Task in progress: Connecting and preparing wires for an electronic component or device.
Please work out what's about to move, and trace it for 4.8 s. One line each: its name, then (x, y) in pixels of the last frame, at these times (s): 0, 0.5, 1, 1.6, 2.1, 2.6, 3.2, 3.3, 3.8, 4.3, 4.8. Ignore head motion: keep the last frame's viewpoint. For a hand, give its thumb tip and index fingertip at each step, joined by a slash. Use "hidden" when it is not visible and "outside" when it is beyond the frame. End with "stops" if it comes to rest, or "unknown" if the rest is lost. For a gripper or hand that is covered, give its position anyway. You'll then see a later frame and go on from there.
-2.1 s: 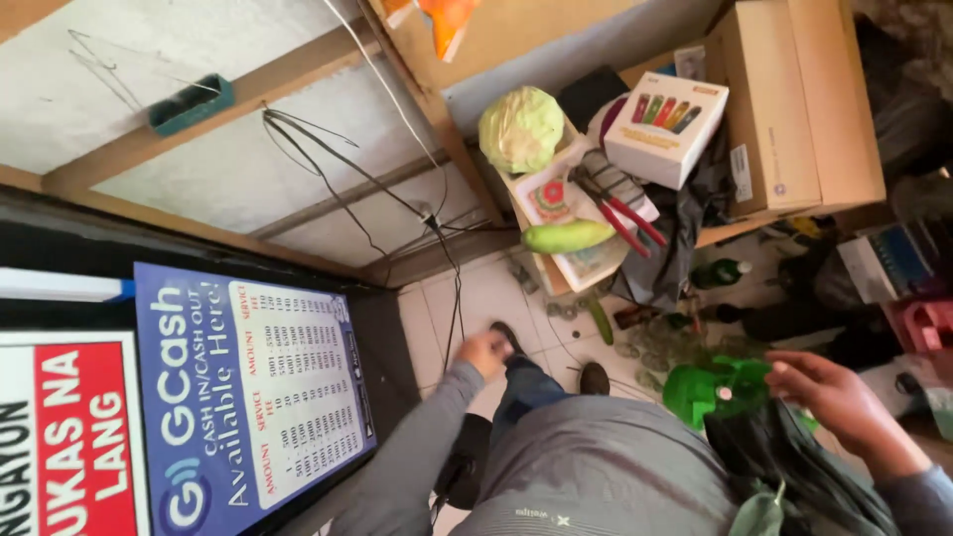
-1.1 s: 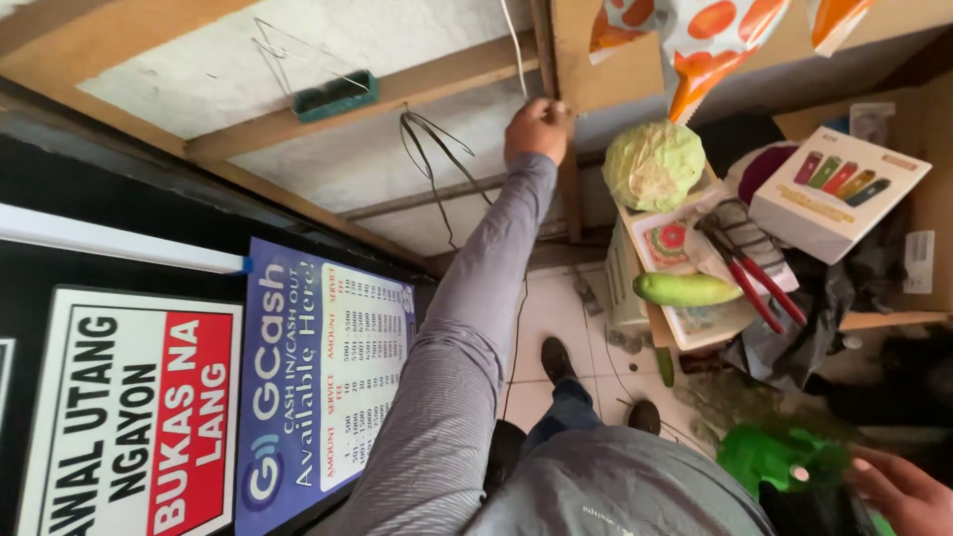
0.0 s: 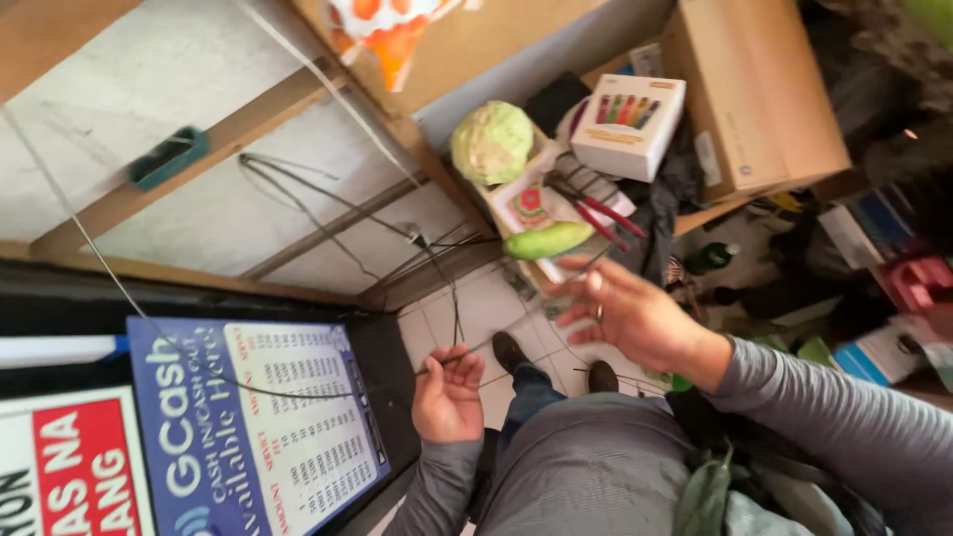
thin black cable: (432, 369) (570, 275) (578, 239) (553, 284) (464, 290) (392, 278) (415, 275) (409, 278) (379, 329) (422, 304) (438, 278)
dark gray handheld meter: hidden hidden hidden (731, 465) (731, 465) (563, 385) (589, 384) (673, 364) (692, 105) (571, 167) (578, 179)
left hand: (427, 366)/(442, 355) (561, 261)/(549, 227) (575, 234)/(586, 236) (591, 273)/(590, 279) (601, 340)/(603, 347) (383, 385)/(400, 386) (366, 323)/(386, 340) (364, 327)/(381, 343) (379, 337)/(389, 355) (435, 277)/(431, 278) (465, 257)/(460, 258)
right hand: (596, 275)/(562, 268) (562, 312)/(552, 330) (609, 264)/(598, 240) (697, 282)/(689, 282) (751, 353)/(729, 331) (616, 370)/(629, 320) (599, 433)/(595, 371) (668, 444)/(668, 395) (675, 153)/(695, 154) (574, 188)/(595, 170) (571, 205)/(573, 188)

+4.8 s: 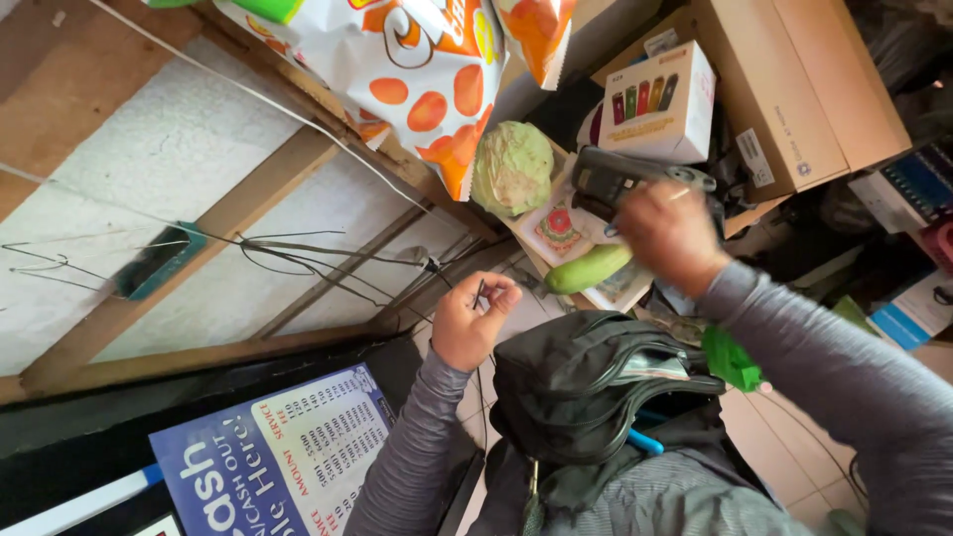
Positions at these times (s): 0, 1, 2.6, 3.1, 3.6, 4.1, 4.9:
thin black cable: (478, 295) (464, 305) (642, 232) (680, 394) (634, 397) (718, 217) (665, 232)
dark gray handheld meter: (633, 182) (626, 170) (619, 164) stops
blue-handled wire stripper: hidden hidden hidden hidden (779, 453) (757, 437) (719, 409)
left hand: (517, 290)/(509, 287) (499, 303)/(492, 303) (678, 235)/(671, 240) (833, 409)/(797, 353) (787, 379)/(812, 346) (705, 285)/(698, 257) (687, 298)/(676, 267)
right hand: (626, 211)/(628, 192) (683, 215)/(688, 187) outside outside/(743, 533) (824, 482)/(815, 466) (709, 414)/(693, 382) (732, 422)/(733, 391)

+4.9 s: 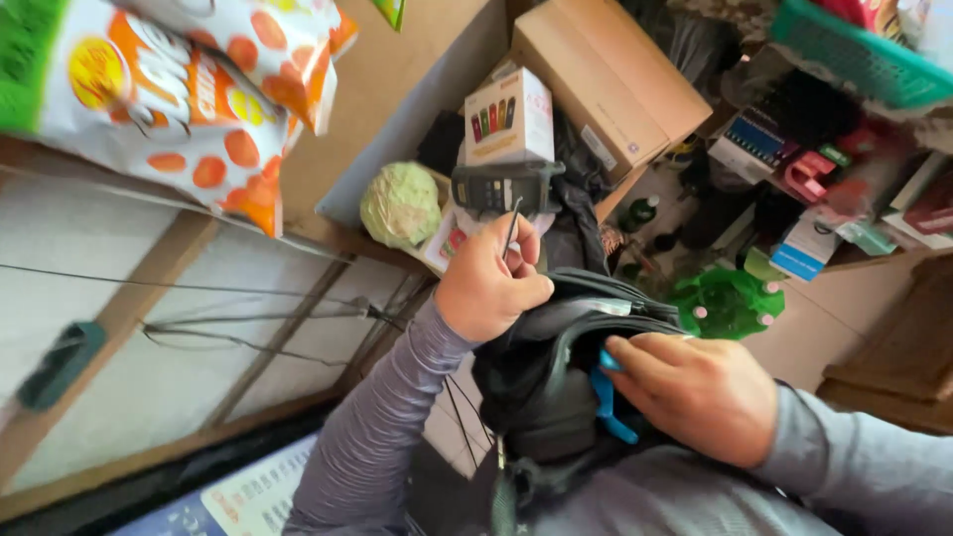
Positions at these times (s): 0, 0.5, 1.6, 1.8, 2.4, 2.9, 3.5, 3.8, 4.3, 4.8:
thin black cable: (511, 231) (502, 264) (452, 317) (456, 313) (342, 405) (340, 398) (340, 398) (358, 395) (407, 362) (387, 358)
blue-handled wire stripper: (608, 372) (741, 288) (495, 202) (496, 203) (488, 219) (485, 240) (474, 245) (452, 220) (499, 193) (475, 232)
left hand: (547, 282)/(530, 258) (498, 262)/(530, 274) (443, 342)/(441, 338) (451, 340)/(447, 336) (470, 308)/(463, 311) (466, 321)/(456, 318) (463, 328)/(455, 325) (453, 295)/(454, 299) (408, 370)/(412, 373) (394, 361)/(389, 357)
right hand: (619, 380)/(613, 352) (766, 223)/(711, 235) (551, 94)/(468, 131) (549, 94)/(472, 130) (547, 116)/(472, 141) (562, 157)/(468, 150) (524, 153)/(457, 166) (463, 129)/(437, 162) (474, 129)/(465, 170) (486, 253)/(464, 221)

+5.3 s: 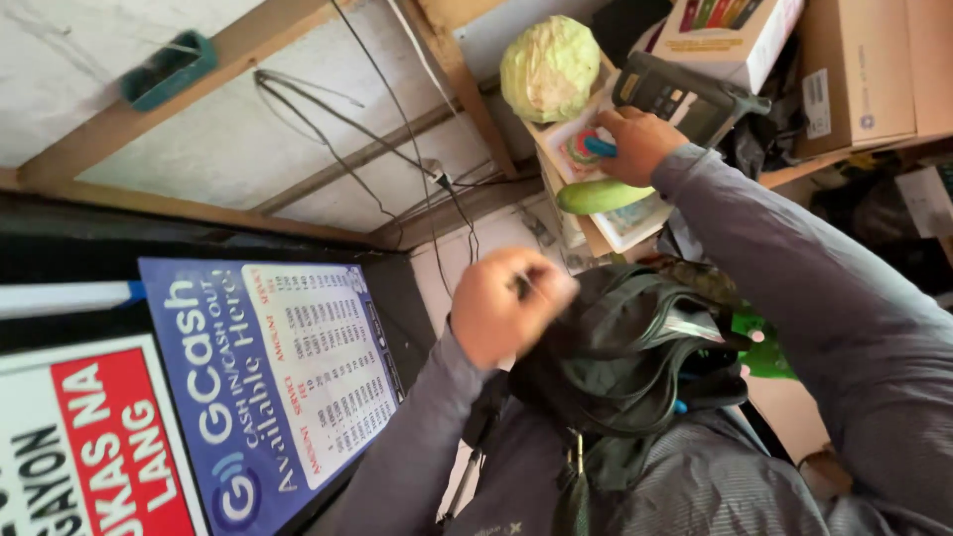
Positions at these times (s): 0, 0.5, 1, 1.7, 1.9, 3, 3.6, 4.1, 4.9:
thin black cable: (521, 283) (419, 277) (624, 265) (517, 219) (523, 216) (594, 249) (617, 263) (676, 232) (618, 187)
blue-handled wire stripper: (602, 146) (828, 375) (699, 399) (752, 435) stops
clear plastic connector packet: hidden hidden hidden hidden hidden hidden (665, 339) (739, 307) (676, 255)
left hand: (570, 284)/(556, 281) (613, 320)/(605, 280) (637, 302)/(647, 272) (610, 287)/(599, 274) (570, 289)/(554, 281) (606, 295)/(600, 283) (628, 311)/(622, 297) (739, 342)/(724, 246) (698, 233)/(673, 233)
right hand: (606, 167)/(598, 122) (857, 414)/(809, 394) (727, 454)/(673, 412) (683, 329)/(676, 315) (646, 342)/(640, 333) (663, 349)/(623, 304) (706, 365)/(722, 348) (783, 286)/(771, 238) (700, 261)/(729, 250)

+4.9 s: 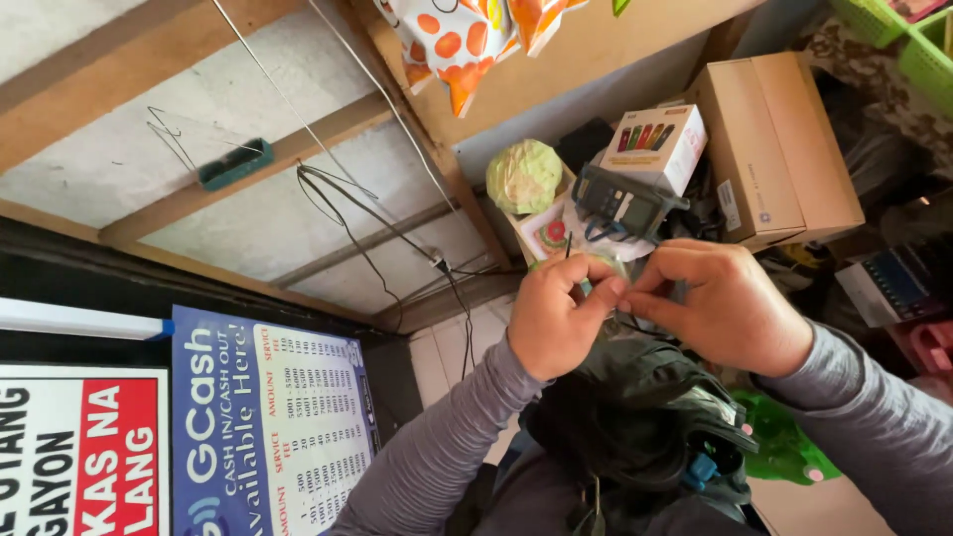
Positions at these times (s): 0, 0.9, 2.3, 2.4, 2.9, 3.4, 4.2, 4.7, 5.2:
thin black cable: (567, 249) (573, 255) (488, 344) (489, 358) (456, 382) (498, 310) (495, 294) (477, 316) (482, 322)
clear plastic connector packet: (614, 298) (620, 290) (594, 323) (597, 328) (573, 315) (618, 289) (610, 265) (603, 275) (605, 280)
left hand: (624, 280)/(611, 283) (616, 292)/(603, 296) (589, 327)/(585, 309) (592, 331)/(587, 314) (556, 310)/(561, 304) (607, 261)/(610, 252) (605, 267)/(601, 255) (600, 271)/(588, 262) (608, 265)/(597, 269)
right hand: (632, 302)/(651, 293) (641, 284)/(642, 279) (612, 328)/(612, 320) (621, 330)/(623, 324) (637, 290)/(641, 290) (625, 264)/(609, 270) (628, 263)/(617, 267) (633, 268)/(622, 263) (626, 272)/(617, 266)

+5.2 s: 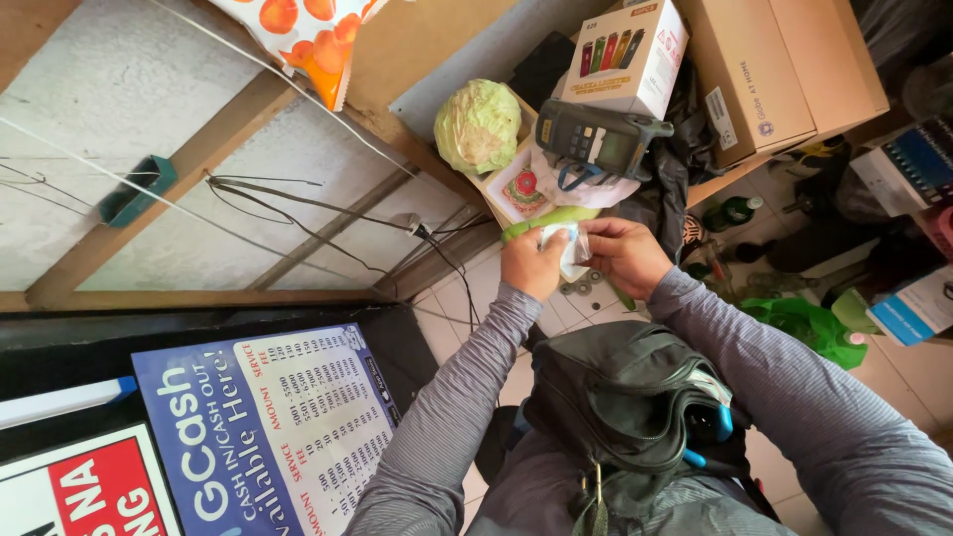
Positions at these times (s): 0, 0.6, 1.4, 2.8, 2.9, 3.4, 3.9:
thin black cable: (439, 316) (439, 325) (439, 321) (427, 334) (419, 330) (460, 223) (437, 255)
clear plastic connector packet: (566, 246) (563, 243) (562, 250) (539, 224) (537, 203) (517, 177) hidden
small blue connector piece: hidden hidden hidden (585, 241) (600, 233) (583, 199) (506, 259)
left hand: (565, 232)/(556, 235) (566, 236)/(556, 231) (564, 246)/(555, 240) (547, 219)/(539, 217) (552, 200)/(535, 194) (574, 214)/(569, 191) (495, 270)/(503, 256)
right hand: (588, 233)/(578, 227) (586, 238)/(578, 233) (591, 242)/(579, 230) (603, 230)/(597, 229) (616, 220)/(614, 220) (611, 204)/(598, 199) (520, 265)/(511, 229)

